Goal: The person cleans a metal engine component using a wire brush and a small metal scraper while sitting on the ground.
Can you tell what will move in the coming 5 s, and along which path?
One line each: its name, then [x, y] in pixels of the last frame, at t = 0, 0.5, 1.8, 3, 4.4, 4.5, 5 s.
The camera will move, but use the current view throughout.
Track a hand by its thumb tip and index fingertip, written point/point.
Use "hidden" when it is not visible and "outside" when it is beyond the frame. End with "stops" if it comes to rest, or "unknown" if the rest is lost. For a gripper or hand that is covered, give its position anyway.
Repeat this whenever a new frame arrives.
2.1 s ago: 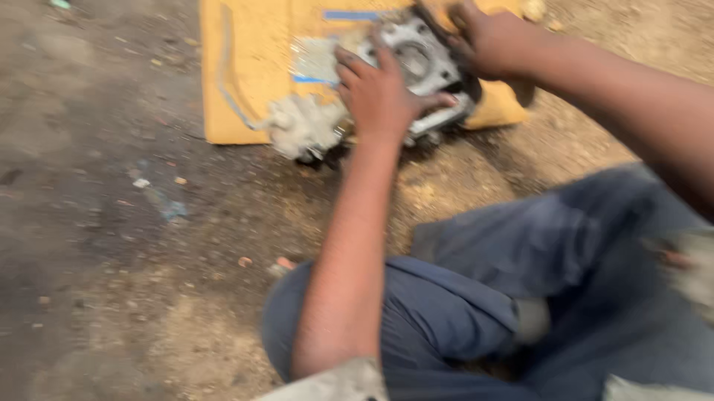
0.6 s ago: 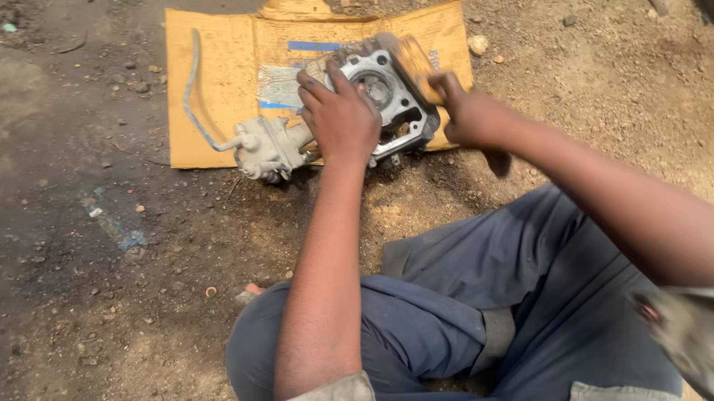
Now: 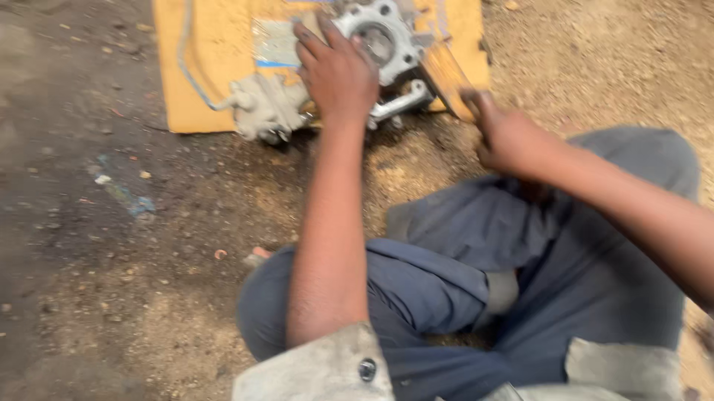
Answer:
metal engine cylinder head with carburetor: [355, 67] [368, 85] [379, 87] [373, 79] [359, 73] [387, 71] [365, 76]
wooden-handled wire brush: [471, 111] [476, 103] [437, 18] [436, 8] [446, 25] [535, 28] [499, 50]
left hand: [355, 44]/[318, 16] [365, 61]/[329, 33] [373, 73]/[338, 32] [364, 65]/[336, 13] [364, 59]/[327, 11] [370, 56]/[332, 5] [364, 70]/[360, 20]
right hand: [476, 128]/[458, 74] [485, 126]/[464, 74] [451, 84]/[443, 14] [453, 50]/outside [494, 43]/outside [523, 51]/[512, 1] [495, 64]/[506, 30]

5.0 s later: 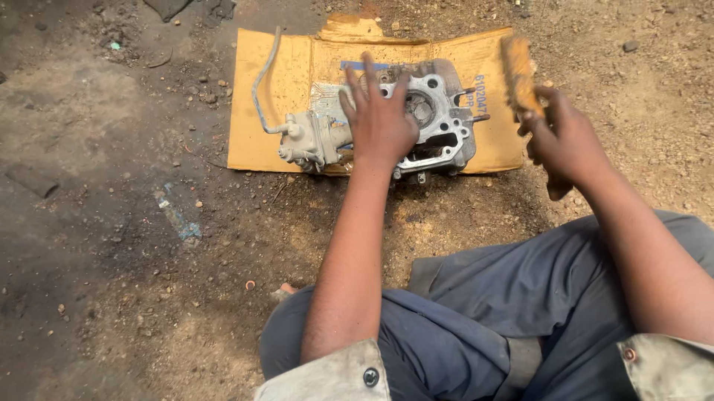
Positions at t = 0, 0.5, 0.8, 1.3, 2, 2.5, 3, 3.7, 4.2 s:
metal engine cylinder head with carburetor: [399, 120] [394, 124] [393, 126] [402, 131] [388, 127] [390, 134] [392, 121] stops
wooden-handled wire brush: [531, 107] [502, 127] [500, 131] [494, 124] [480, 160] [465, 129] [488, 140] [500, 148] [502, 172]
left hand: [400, 115]/[401, 73] [477, 124]/[443, 78] [468, 121]/[433, 118] [491, 210]/[477, 157] [436, 176]/[412, 114] [443, 176]/[418, 118] [444, 174]/[419, 119] [454, 169]/[424, 111] [456, 172]/[426, 113]
right hand: [526, 119]/[539, 89] [498, 139]/[507, 107] [497, 139]/[504, 110] [504, 135]/[500, 101] [481, 174]/[484, 149] [476, 149]/[480, 128] [494, 159]/[495, 135] [493, 164]/[499, 141] [495, 167]/[503, 140]

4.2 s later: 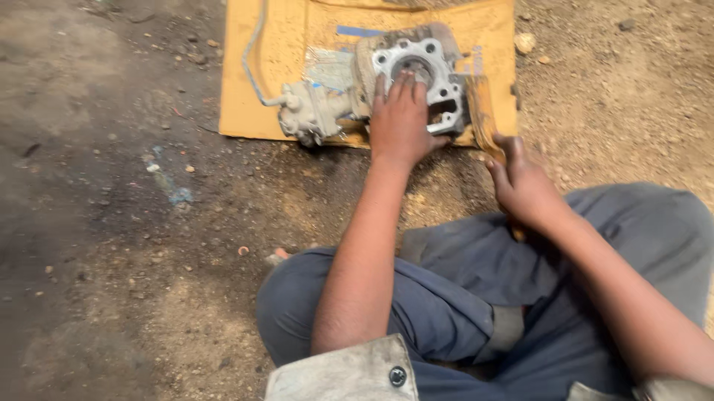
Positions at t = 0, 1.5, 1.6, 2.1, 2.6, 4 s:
metal engine cylinder head with carburetor: [393, 89] [387, 86] [398, 88] [407, 92] [407, 93] [400, 86]
wooden-handled wire brush: [493, 147] [479, 112] [502, 134] [502, 91] [478, 80] [503, 98]
right hand: [487, 141]/[496, 115] [498, 146]/[487, 101] [503, 157]/[494, 106] [527, 133]/[513, 92] [506, 118]/[493, 77] [513, 122]/[496, 71]

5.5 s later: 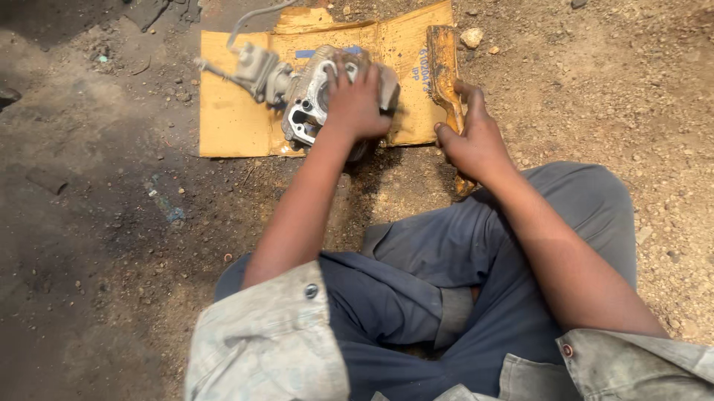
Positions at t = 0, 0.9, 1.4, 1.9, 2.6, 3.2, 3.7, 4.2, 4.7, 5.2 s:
wooden-handled wire brush: [452, 106] [444, 154] [449, 125] [529, 51] [498, 67] [498, 67] [505, 86] [494, 51] [430, 44] [429, 31]
small flat metal scraper: [468, 83] [468, 83] [468, 83] [468, 83] [405, 61] [386, 71] [381, 81] stops
left hand: [381, 119]/[373, 61] [367, 155]/[361, 97] [370, 152]/[363, 88] [387, 154]/[383, 106] [368, 96]/[375, 67] [383, 79]/[379, 68] [380, 82]/[377, 75] [383, 85]/[376, 85] stops
right hand: [436, 127]/[459, 82] [452, 169]/[447, 120] [460, 134]/[466, 109] [494, 106]/[503, 87] [409, 69]/[408, 49] [388, 86]/[390, 82] [487, 72]/[517, 67] [502, 74]/[498, 79] [443, 60]/[445, 70] [448, 47]/[449, 45]

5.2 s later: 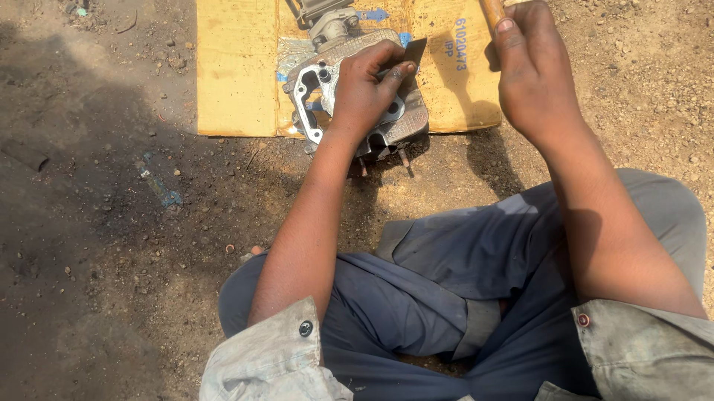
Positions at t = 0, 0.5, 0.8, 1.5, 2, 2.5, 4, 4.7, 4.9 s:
wooden-handled wire brush: [493, 13] [511, 23] [487, 22] [553, 22] [511, 33] [444, 54] [526, 30] [437, 51] [440, 50]
small flat metal scraper: [413, 56] [402, 54] [405, 55] [400, 52] [403, 57] [405, 56] [386, 62] stops
left hand: [412, 68]/[404, 64] [403, 67]/[396, 64] [406, 68]/[395, 65] [404, 61]/[395, 57] [405, 68]/[388, 64] [406, 71]/[396, 64] [395, 74]/[380, 71] [401, 76]/[391, 69] [398, 73]/[389, 77]
right hand: [505, 25]/[505, 20] [490, 50]/[501, 33] [485, 69]/[496, 45] [544, 33]/[543, 8] [508, 49]/[509, 21] [457, 83]/[464, 63] [527, 44]/[522, 29] [461, 96]/[461, 43] [451, 102]/[453, 57]

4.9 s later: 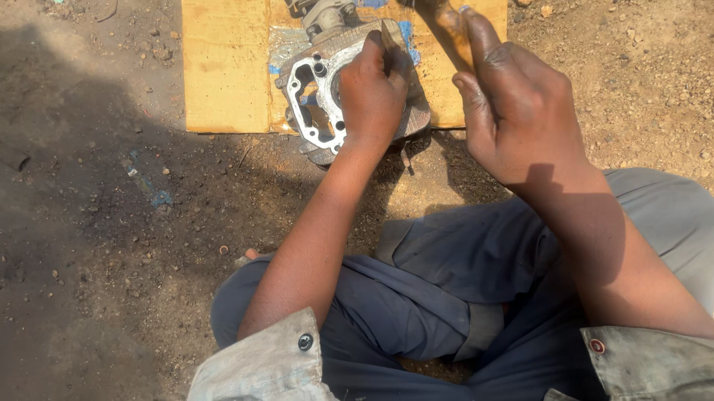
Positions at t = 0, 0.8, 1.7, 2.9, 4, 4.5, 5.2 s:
wooden-handled wire brush: [448, 31] [438, 25] [431, 48] [564, 24] [426, 28] [475, 25] hidden
small flat metal scraper: [387, 40] [384, 31] [384, 36] [370, 28] [386, 29] [395, 28] [394, 28]
left hand: [399, 52]/[390, 56] [399, 56]/[384, 57] [402, 62]/[388, 59] [383, 48]/[381, 42] [397, 43]/[387, 30] [398, 38]/[388, 37] [387, 38]/[386, 36]
right hand: [459, 88]/[462, 36] [464, 83]/[469, 23] [451, 88]/[459, 51] [541, 26]/[545, 5] [463, 56]/[461, 20] [475, 42]/[475, 24] outside/[550, 7]

